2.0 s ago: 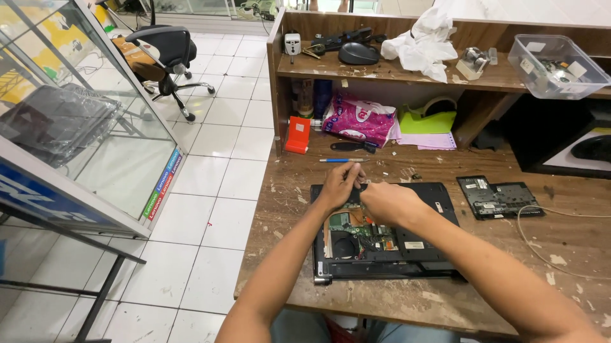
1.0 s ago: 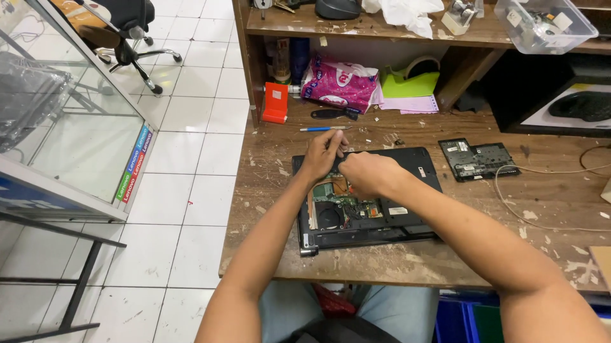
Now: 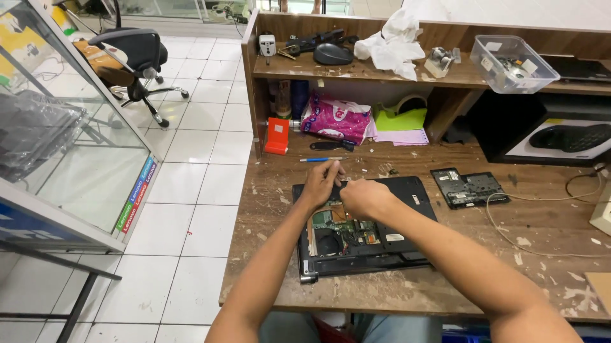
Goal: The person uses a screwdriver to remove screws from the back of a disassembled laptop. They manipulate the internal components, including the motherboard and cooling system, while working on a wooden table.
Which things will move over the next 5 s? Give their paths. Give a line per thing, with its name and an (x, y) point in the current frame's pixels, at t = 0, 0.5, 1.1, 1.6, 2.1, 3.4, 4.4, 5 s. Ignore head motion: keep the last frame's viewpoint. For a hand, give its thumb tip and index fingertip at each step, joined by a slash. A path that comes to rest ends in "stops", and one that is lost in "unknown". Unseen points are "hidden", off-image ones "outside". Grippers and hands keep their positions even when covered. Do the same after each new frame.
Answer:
left hand: (337, 160)/(343, 173) (337, 160)/(343, 173) (337, 161)/(344, 173) (339, 162)/(346, 176) (345, 167)/(355, 184) (339, 160)/(350, 183) (332, 159)/(348, 180) (330, 158)/(345, 179)
right hand: (350, 207)/(358, 207) (348, 211)/(357, 208) (348, 212)/(357, 208) (353, 192)/(357, 190) (355, 195)/(355, 192) (353, 195)/(350, 196) (349, 196)/(350, 184) (345, 193)/(351, 191)

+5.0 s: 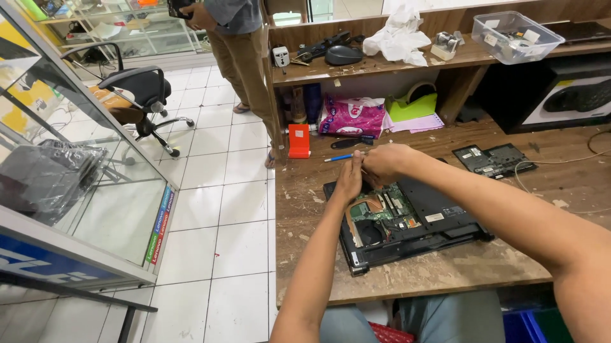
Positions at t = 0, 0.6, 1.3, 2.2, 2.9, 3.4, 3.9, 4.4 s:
orange and black screwdriver: hidden hidden hidden (382, 186) (382, 185) (381, 185) (384, 181) (420, 169)
left hand: (356, 150)/(372, 169) (355, 147)/(371, 169) (350, 150)/(375, 164) (351, 152)/(377, 165) (351, 150)/(377, 165) (346, 149)/(374, 165) (355, 151)/(370, 165) (379, 180)/(380, 177)
right hand: (374, 183)/(379, 180) (377, 188)/(374, 177) (371, 186)/(380, 181) (378, 182)/(388, 180) (374, 188)/(387, 179) (383, 184)/(388, 176) (388, 183)/(390, 176) (412, 178)/(410, 172)

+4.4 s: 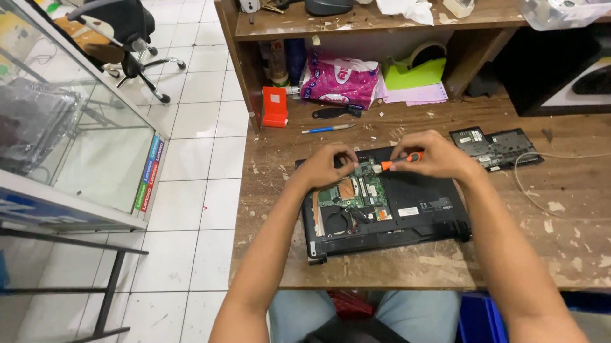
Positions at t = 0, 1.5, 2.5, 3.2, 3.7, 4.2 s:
orange and black screwdriver: (401, 161) (372, 176) (357, 182) (360, 182) (359, 179) (363, 178)
left hand: (356, 166)/(357, 162) (349, 178)/(348, 170) (348, 186)/(347, 180) (345, 182)/(346, 175) (351, 183)/(343, 180) (347, 180)/(344, 173)
right hand: (391, 170)/(390, 162) (369, 177)/(365, 162) (352, 190)/(360, 181) (359, 192)/(361, 188) (357, 189)/(356, 183) (365, 187)/(359, 180)

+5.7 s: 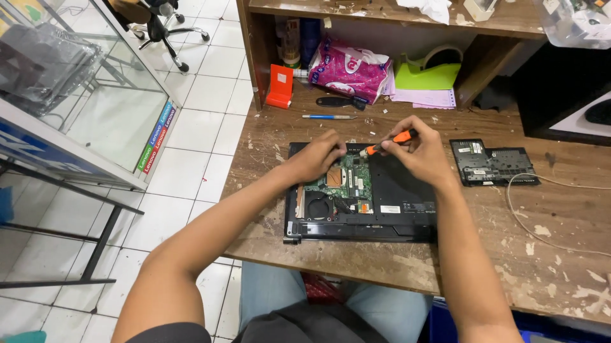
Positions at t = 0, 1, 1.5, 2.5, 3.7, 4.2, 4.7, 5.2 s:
orange and black screwdriver: (390, 142) (373, 161) (363, 161) (378, 157) (366, 151) (370, 145) (380, 146) (375, 151)
left hand: (345, 153)/(342, 152) (327, 152)/(325, 140) (327, 152)/(324, 143) (334, 162)/(334, 150) (324, 174)/(335, 169) (325, 171)/(334, 168) (338, 163)/(339, 157) (337, 159)/(337, 159)
right hand: (384, 145)/(394, 133) (365, 160)/(384, 167) (360, 166)/(371, 172) (372, 154)/(384, 150) (364, 148)/(370, 137) (366, 143)/(372, 134) (381, 140)/(393, 132) (376, 147)/(389, 141)

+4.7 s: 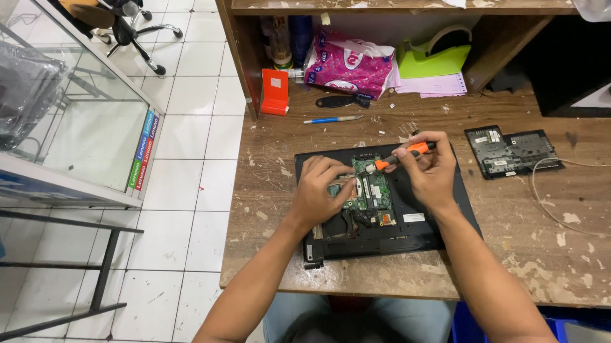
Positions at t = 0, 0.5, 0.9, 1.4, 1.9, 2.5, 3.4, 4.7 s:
orange and black screwdriver: (399, 156) (393, 162) (386, 162) (381, 162) (377, 163) (365, 158) (364, 149) (360, 153)
left hand: (354, 179)/(354, 172) (352, 175)/(352, 174) (349, 184)/(348, 177) (349, 187)/(348, 180) (349, 186)/(348, 179) (342, 182)/(347, 169) (370, 175)/(362, 159) (365, 175)/(360, 171)
right hand: (400, 149)/(412, 139) (393, 157)/(408, 149) (381, 159)/(391, 150) (377, 159)/(383, 151) (374, 162)/(378, 154) (355, 167)/(366, 157) (366, 158)/(371, 149) (363, 164)/(366, 152)

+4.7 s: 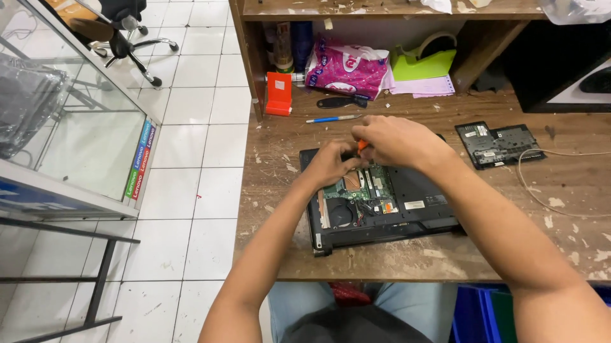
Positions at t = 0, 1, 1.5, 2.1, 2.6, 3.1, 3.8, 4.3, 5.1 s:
orange and black screwdriver: (362, 146) (363, 148) (425, 126) (460, 137) (471, 139) (464, 147) (463, 151) (458, 154) (459, 153)
left hand: (367, 167)/(362, 163) (368, 170)/(361, 159) (350, 159)/(344, 164) (357, 167)/(340, 173) (356, 168)/(342, 173) (370, 157)/(350, 173) (375, 166)/(360, 173) (404, 226)/(385, 209) (397, 224)/(381, 202)
right hand: (365, 156)/(366, 145) (368, 154)/(368, 147) (423, 129)/(425, 121) (467, 121)/(463, 128) (464, 124)/(467, 122) (448, 144)/(448, 139) (447, 143)/(446, 140) (440, 146)/(439, 143) (442, 145)/(442, 144)

